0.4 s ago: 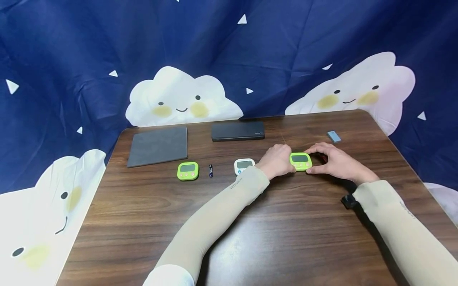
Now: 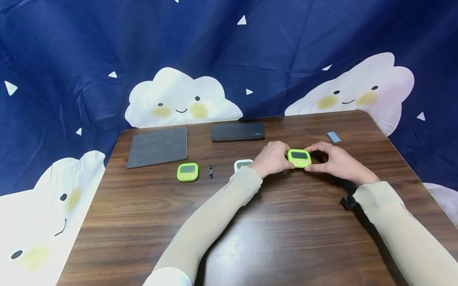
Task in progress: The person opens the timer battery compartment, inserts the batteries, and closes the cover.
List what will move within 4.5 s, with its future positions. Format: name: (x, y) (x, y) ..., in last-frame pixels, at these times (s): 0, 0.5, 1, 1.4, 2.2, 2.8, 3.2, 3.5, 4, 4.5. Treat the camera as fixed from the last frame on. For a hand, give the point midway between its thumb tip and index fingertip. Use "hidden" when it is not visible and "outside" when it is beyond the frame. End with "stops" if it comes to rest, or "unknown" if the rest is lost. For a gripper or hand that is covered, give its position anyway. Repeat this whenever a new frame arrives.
green digital timer: (299, 158) (268, 143) (233, 134) (232, 135) (231, 137) (228, 138) (228, 138) (231, 137) (234, 139) (235, 140)
left hand: (297, 160) (265, 144) (229, 136) (227, 138) (228, 138) (225, 135) (226, 136) (227, 136) (233, 139) (234, 142)
right hand: (309, 159) (279, 144) (246, 134) (246, 136) (245, 138) (244, 139) (243, 140) (244, 138) (248, 135) (249, 135)

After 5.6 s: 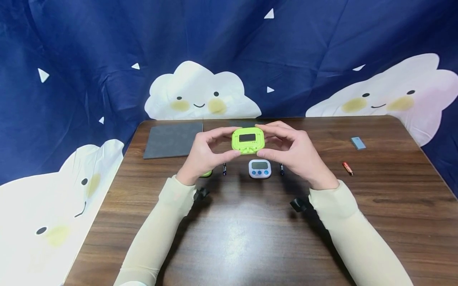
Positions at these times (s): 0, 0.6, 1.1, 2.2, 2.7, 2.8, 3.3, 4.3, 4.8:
green digital timer: (248, 140) (248, 132) (247, 133) (247, 142) (248, 142) (249, 143) (254, 146) stops
green battery cover: (248, 130) (253, 123) (254, 128) (257, 142) (257, 139) (259, 139) (263, 142) (265, 143) (267, 145)
left hand: (245, 141) (241, 132) (249, 136) (250, 144) (251, 144) (252, 145) (257, 148) stops

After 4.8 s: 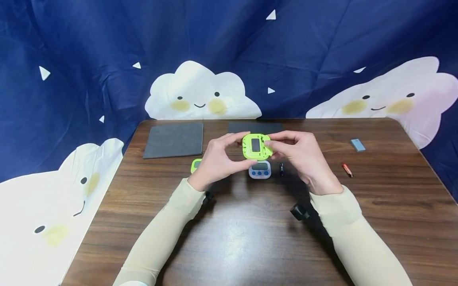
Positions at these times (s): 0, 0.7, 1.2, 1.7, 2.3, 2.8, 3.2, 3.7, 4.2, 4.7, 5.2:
green digital timer: (255, 147) (251, 141) (249, 141) (247, 140) stops
green battery cover: (268, 146) (336, 194) (336, 199) stops
red battery: (348, 170) (348, 170) (348, 170) (348, 170) (348, 169) (349, 170) (349, 170) (299, 147) (256, 140) (252, 140) (252, 139)
left hand: (258, 148) (255, 143) (252, 143) (250, 142) stops
right hand: (271, 141) (340, 188) (341, 197) (352, 178) (352, 170) (352, 171) (351, 171) (303, 149) (261, 142) (259, 143) (263, 135)

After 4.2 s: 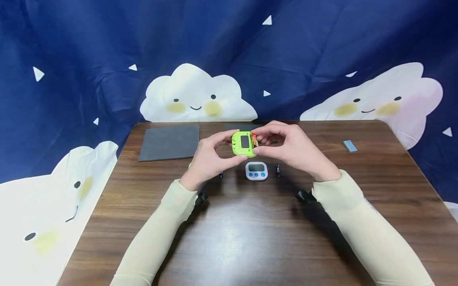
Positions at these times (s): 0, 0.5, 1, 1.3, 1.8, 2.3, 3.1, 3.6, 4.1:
right hand: (259, 144) (256, 145) (261, 136) (259, 142) (258, 141) (257, 142) (259, 141) (277, 142) (324, 172)

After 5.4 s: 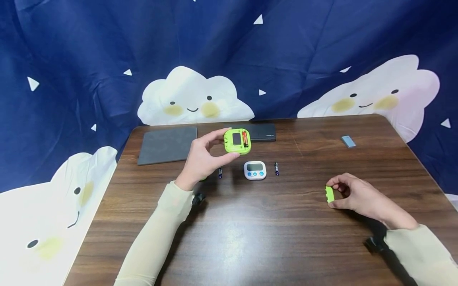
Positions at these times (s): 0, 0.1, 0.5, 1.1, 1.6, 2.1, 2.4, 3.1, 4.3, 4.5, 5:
green battery cover: (329, 194) (329, 194) (327, 191) (281, 156) (252, 138) (250, 139) (248, 139) stops
right hand: (333, 195) (332, 196) (329, 192) (286, 155) (257, 137) (253, 138) (252, 139) (251, 137) (254, 133) stops

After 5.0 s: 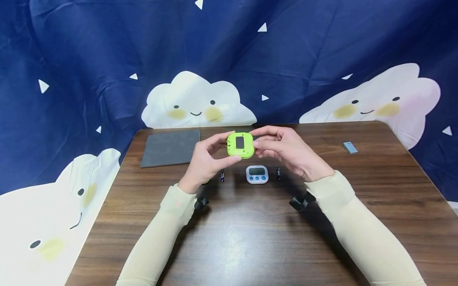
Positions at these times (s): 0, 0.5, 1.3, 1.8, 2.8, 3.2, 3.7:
green digital timer: (240, 145) (241, 145) (241, 144) (245, 140) (247, 144) (248, 146) (264, 148)
left hand: (243, 146) (243, 146) (243, 144) (242, 144) (245, 146) (246, 147) (262, 150)
right hand: (258, 140) (258, 140) (250, 148) (257, 144) (261, 139) (263, 144) (275, 149)

